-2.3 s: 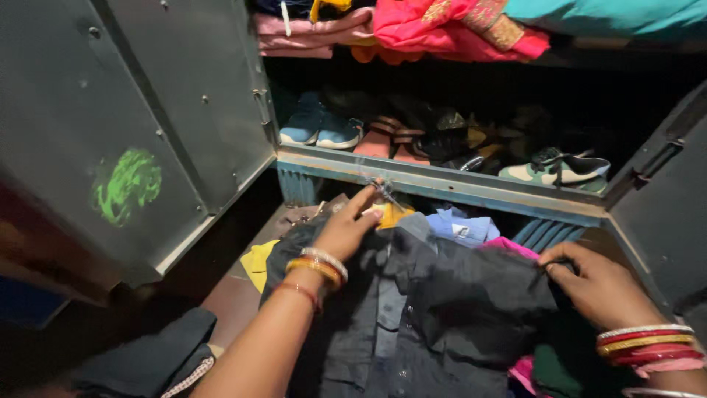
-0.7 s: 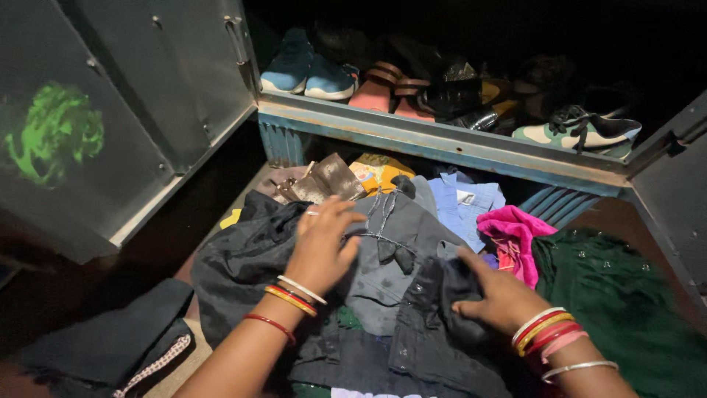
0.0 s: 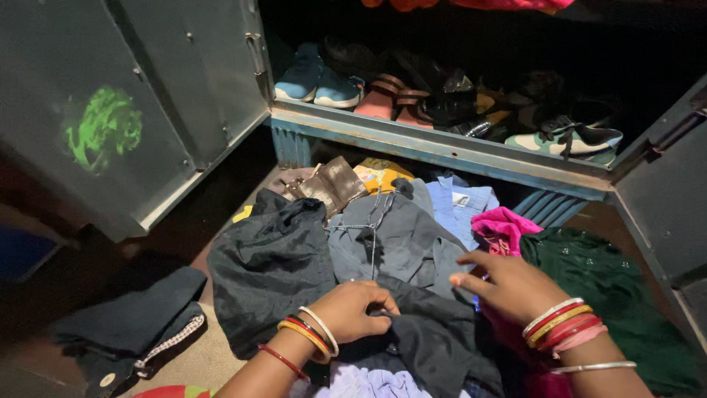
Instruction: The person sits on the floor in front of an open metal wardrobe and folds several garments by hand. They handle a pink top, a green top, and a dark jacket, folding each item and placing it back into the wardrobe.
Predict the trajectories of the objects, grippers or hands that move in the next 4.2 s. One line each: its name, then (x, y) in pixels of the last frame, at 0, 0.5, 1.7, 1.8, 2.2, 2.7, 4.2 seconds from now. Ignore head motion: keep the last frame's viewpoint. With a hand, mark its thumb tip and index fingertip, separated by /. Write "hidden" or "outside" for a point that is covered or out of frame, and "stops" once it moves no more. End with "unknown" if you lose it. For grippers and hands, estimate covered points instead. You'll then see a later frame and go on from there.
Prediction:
black blouse with hooks and tie strings: (370, 310) (371, 315) (352, 300) (366, 304) (398, 304) (395, 303) (393, 308)
left hand: (388, 321)/(392, 314) (397, 281)/(390, 262) (407, 291)/(424, 243) (386, 260)/(395, 230) (314, 253)/(310, 212) (361, 244)/(368, 228) (406, 283)/(409, 273)
right hand: (454, 282)/(464, 266) (464, 286)/(463, 272) (434, 271)/(436, 261) (444, 264)/(445, 255) (482, 241)/(480, 229) (478, 254)/(472, 250) (468, 262)/(460, 243)

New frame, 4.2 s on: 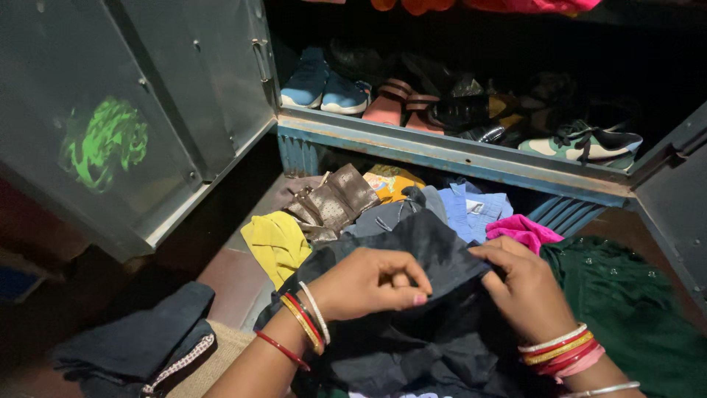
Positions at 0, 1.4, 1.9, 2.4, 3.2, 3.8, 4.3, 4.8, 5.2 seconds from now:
black blouse with hooks and tie strings: (409, 321) (416, 302) (485, 267) (640, 211) (636, 364) outside (424, 283) (416, 272) (407, 275)
left hand: (424, 295)/(425, 284) (337, 206)/(346, 202) outside/(328, 16) outside outside (552, 73)/(562, 115) (369, 121)/(388, 119) (368, 183)/(375, 173) (347, 249)/(339, 216)
right hand: (484, 272)/(475, 252) (527, 244)/(507, 231) (651, 108)/(621, 93) unknown

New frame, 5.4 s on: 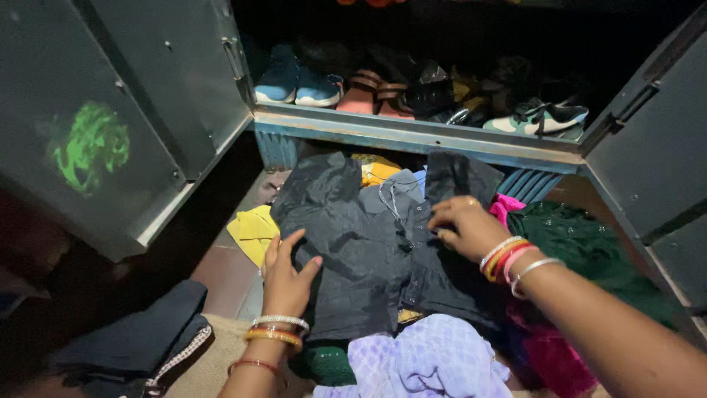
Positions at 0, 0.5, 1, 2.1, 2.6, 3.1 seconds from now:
black blouse with hooks and tie strings: (381, 254) (380, 269) (372, 258) (380, 253) (382, 262) (379, 263)
left hand: (318, 263)/(300, 234) (295, 252)/(288, 234) (285, 250)/(265, 229) (336, 274)/(346, 255) (372, 314)/(369, 297) (368, 290)/(367, 267)
right hand: (440, 235)/(432, 227) (391, 238)/(392, 223) (408, 228)/(408, 212) (396, 312)/(408, 288) (456, 296)/(455, 286) (486, 284)/(482, 271)

